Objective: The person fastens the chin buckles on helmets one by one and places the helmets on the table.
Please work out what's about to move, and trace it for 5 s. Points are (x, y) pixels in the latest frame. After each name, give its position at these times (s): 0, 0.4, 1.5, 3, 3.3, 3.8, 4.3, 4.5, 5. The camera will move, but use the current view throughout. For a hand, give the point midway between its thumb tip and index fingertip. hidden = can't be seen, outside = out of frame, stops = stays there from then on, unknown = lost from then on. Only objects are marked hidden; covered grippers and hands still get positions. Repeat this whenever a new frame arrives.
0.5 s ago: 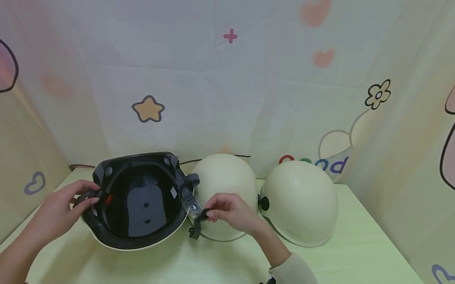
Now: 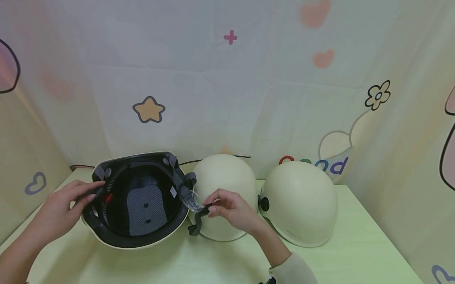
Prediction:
left hand: (110, 187) (111, 189) (123, 197) (142, 212) (144, 211) stops
right hand: (211, 204) (210, 202) (200, 196) (177, 205) (174, 206) (168, 209) (168, 209) (168, 209) (164, 209)

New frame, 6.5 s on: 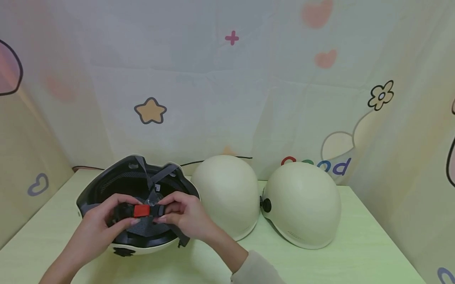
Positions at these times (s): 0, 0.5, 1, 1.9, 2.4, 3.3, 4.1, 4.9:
left hand: (148, 207) (147, 206) (147, 203) (149, 205) (148, 205) (126, 221) (100, 217) (97, 207)
right hand: (167, 209) (168, 208) (166, 207) (163, 209) (162, 210) (185, 211) (201, 205) (197, 204)

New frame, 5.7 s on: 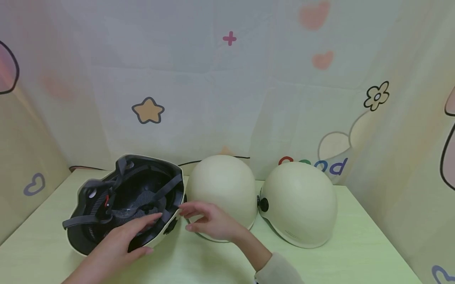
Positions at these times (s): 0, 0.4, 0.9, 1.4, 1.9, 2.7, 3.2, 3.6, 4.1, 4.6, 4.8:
cream helmet with chin strap: (127, 205) (127, 199) (124, 197) (125, 194) (150, 198) (147, 193) (141, 194) (138, 194) stops
left hand: (165, 227) (159, 221) (160, 217) (147, 215) (135, 205) (118, 197) (104, 195) (100, 193) (102, 195) (103, 197) (104, 198)
right hand: (187, 213) (187, 214) (191, 214) (194, 213) (194, 205) (194, 200) (195, 198) (192, 201) (192, 201) stops

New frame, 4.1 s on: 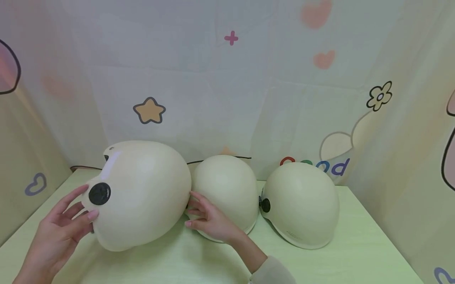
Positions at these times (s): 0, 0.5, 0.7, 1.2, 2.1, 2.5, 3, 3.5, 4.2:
left hand: (104, 195) (104, 198) (105, 199) (102, 200) (109, 201) (114, 204) (112, 214) (115, 214) (113, 210)
right hand: (193, 201) (191, 197) (192, 198) (192, 197) (186, 203) (184, 206) (182, 208) (185, 210) (200, 211)

